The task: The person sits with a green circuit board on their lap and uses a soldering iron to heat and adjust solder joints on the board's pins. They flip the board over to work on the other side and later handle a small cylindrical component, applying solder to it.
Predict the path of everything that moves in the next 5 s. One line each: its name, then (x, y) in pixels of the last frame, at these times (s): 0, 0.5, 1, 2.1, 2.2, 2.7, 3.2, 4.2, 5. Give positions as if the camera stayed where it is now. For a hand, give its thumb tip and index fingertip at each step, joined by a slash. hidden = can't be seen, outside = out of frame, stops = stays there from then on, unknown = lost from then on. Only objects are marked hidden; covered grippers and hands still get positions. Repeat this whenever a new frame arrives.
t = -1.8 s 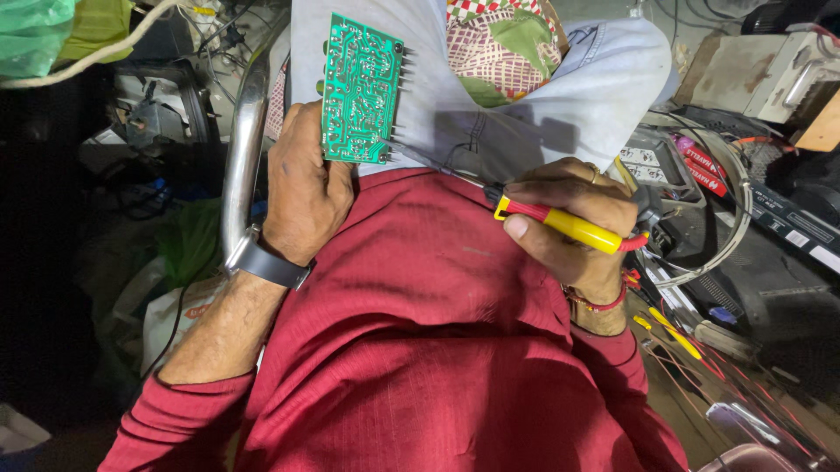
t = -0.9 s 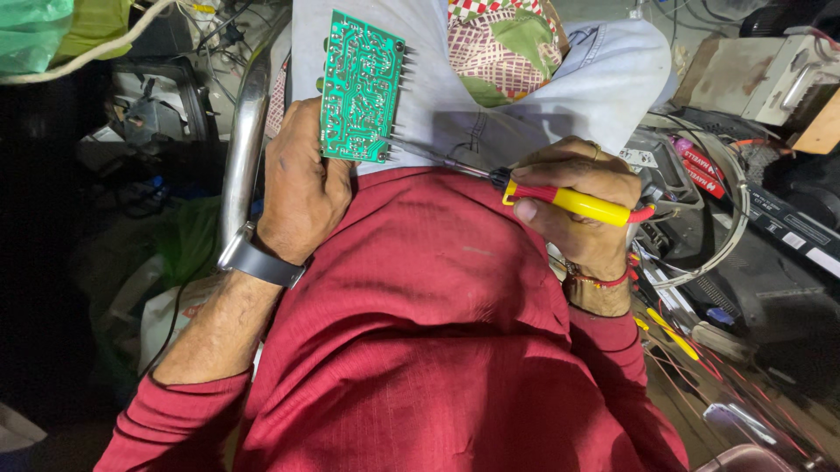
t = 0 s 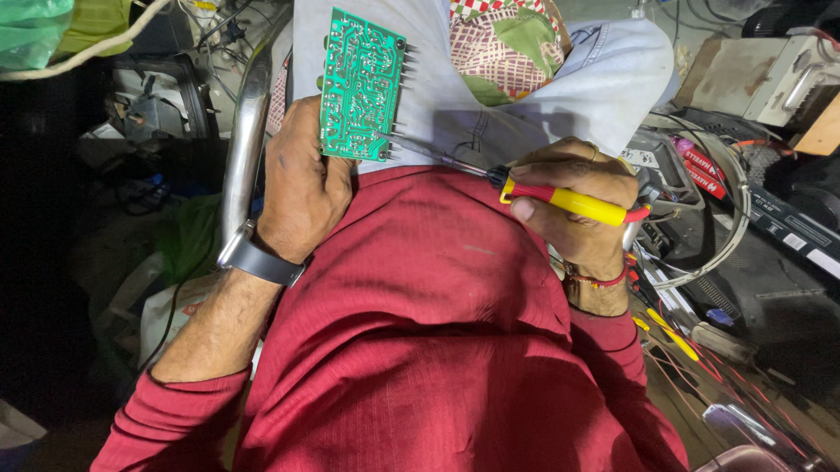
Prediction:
left hand: (341, 143)/(342, 111) (350, 139)/(345, 113) (349, 141)/(344, 115) (344, 141)/(342, 114) (346, 142)/(343, 115) (353, 131)/(349, 99) (347, 142)/(343, 114) (347, 139)/(342, 115) (353, 137)/(346, 111)

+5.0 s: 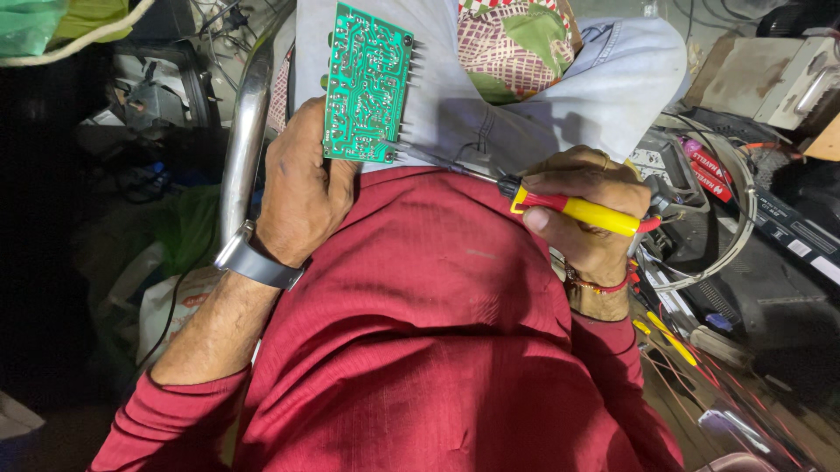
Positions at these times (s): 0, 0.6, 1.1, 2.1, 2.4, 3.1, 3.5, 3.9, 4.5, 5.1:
green circuit board: (366, 85) (364, 87) (362, 90) (323, 113) (323, 113) (323, 113) (323, 113) (323, 113) (324, 107) (325, 104)
yellow and red soldering iron: (529, 197) (528, 191) (546, 188) (587, 188) (581, 190) (575, 188) (594, 187) (613, 182) (618, 185) (594, 160)
small metal component: hidden hidden hidden (300, 173) (309, 171) (334, 167) hidden hidden hidden hidden
left hand: (359, 134)/(352, 108) (345, 139)/(349, 108) (331, 159)/(336, 107) (276, 183)/(296, 142) (282, 182)/(289, 156) (313, 165)/(318, 120) unknown
right hand: (529, 215)/(536, 179) (526, 210)/(535, 175) (548, 210)/(553, 173) (603, 209)/(599, 176) (594, 215)/(586, 187) (589, 209)/(582, 178) (605, 202)/(598, 172) (617, 200)/(610, 168) (631, 205)/(626, 174) (618, 192)/(612, 138)

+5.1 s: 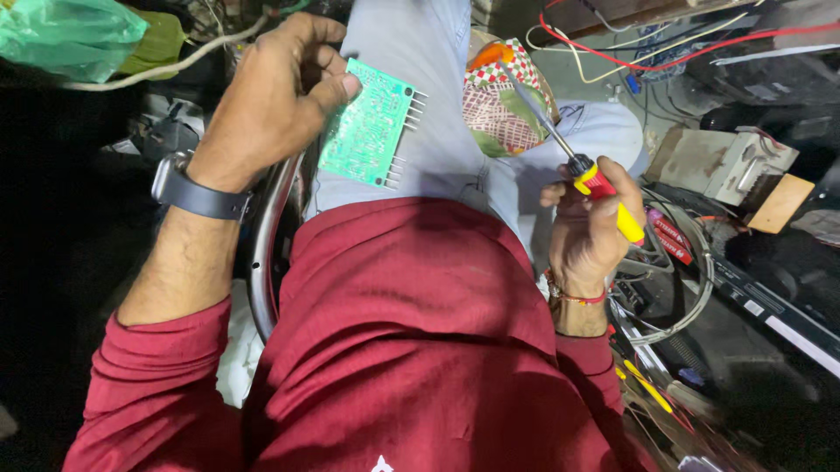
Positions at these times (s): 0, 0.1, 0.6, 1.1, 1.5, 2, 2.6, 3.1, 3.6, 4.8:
green circuit board: (366, 125) (385, 127) (426, 138) (423, 135) (424, 136) (426, 137) (415, 145) (411, 155) (405, 145) (374, 136)
yellow and red soldering iron: (592, 180) (572, 167) (504, 104) (505, 96) (505, 99) (506, 99) (495, 112) (524, 156) outside hidden
left hand: (353, 89)/(338, 42) (364, 102)/(359, 61) (416, 109)/(445, 72) (412, 145)/(417, 122) (409, 145)/(414, 135) (411, 142)/(406, 138) (411, 154)/(411, 135) (402, 172)/(404, 149) (391, 163)/(388, 142) (376, 149)/(381, 133)
right hand: (613, 205)/(605, 163) (592, 207)/(589, 151) (453, 158)/(509, 92) (447, 162)/(514, 91) (448, 164)/(512, 91) (449, 163)/(515, 88) (437, 172)/(506, 95) (482, 192)/(530, 145) outside unknown

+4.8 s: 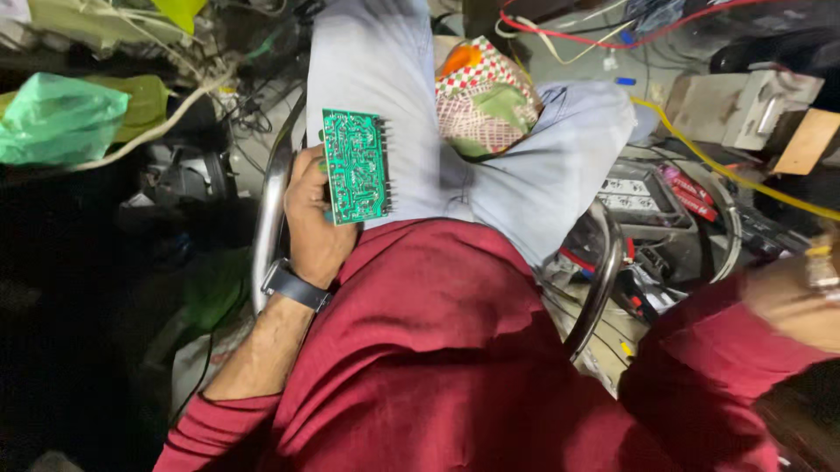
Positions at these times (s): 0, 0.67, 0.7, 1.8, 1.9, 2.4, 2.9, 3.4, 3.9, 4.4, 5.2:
green circuit board: (354, 167) (358, 147) stops
yellow and red soldering iron: hidden (516, 190) (514, 189) (511, 177) (510, 173) stops
left hand: (357, 181)/(358, 165) (368, 162)/(370, 148) (368, 161)/(370, 148) (369, 161)/(369, 148) (369, 161)/(369, 147) (365, 160)/(368, 146) (366, 167)/(370, 157) (368, 163)/(363, 145) stops

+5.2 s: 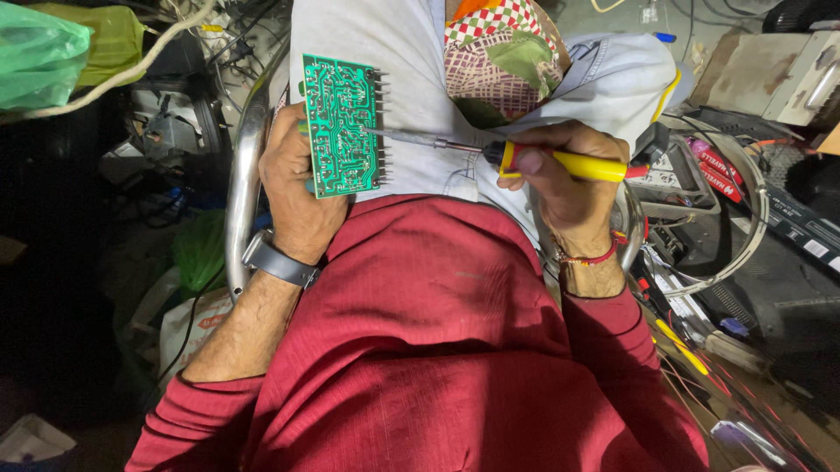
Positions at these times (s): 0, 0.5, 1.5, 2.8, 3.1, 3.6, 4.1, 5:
green circuit board: (343, 127) (341, 125) (341, 126) (339, 124) (340, 122) (339, 124) (356, 124) (292, 167)
yellow and red soldering iron: (514, 155) (511, 151) (511, 156) (513, 151) (509, 152) (511, 152) (566, 135) (500, 164)
left hand: (352, 143)/(346, 132) (350, 143)/(346, 137) (345, 141)/(344, 134) (345, 139)/(343, 123) (344, 139)/(344, 124) (346, 140)/(340, 127) (319, 156)/(313, 140) (220, 181)/(194, 175)
right hand: (527, 155)/(520, 138) (520, 157)/(516, 136) (525, 153)/(518, 137) (531, 151)/(518, 135) (524, 150)/(513, 136) (526, 151)/(516, 137) (582, 141)/(569, 118) (442, 213)/(496, 150)

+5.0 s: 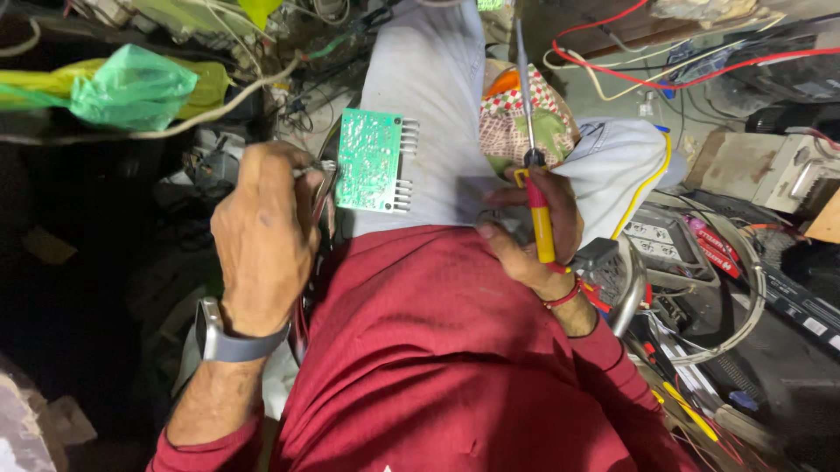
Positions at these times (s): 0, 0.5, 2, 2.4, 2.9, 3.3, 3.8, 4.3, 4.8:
green circuit board: (370, 161) (370, 161) (370, 161) (381, 159) (409, 171) (427, 177) (426, 177) (420, 179) (403, 164)
yellow and red soldering iron: (535, 184) (570, 241) outside (486, 161) (468, 111) (478, 123) (476, 120) (473, 123) (554, 212)
small metal component: (328, 168) outside hidden hidden hidden hidden hidden hidden hidden
left hand: (313, 177)/(297, 169) (693, 67)/outside (331, 144)/(321, 116) (355, 123)/(351, 106) (371, 121)/(385, 89) (409, 169)/(418, 135) (412, 175)/(423, 151) (409, 167)/(410, 143) (407, 161)/(398, 135)
right hand: (481, 225)/(534, 171) (522, 246)/(575, 216) outside (448, 204)/(481, 166) (426, 190)/(469, 102) (434, 201)/(480, 120) (430, 193)/(474, 113) (423, 207)/(469, 118) (558, 229)/(548, 201)

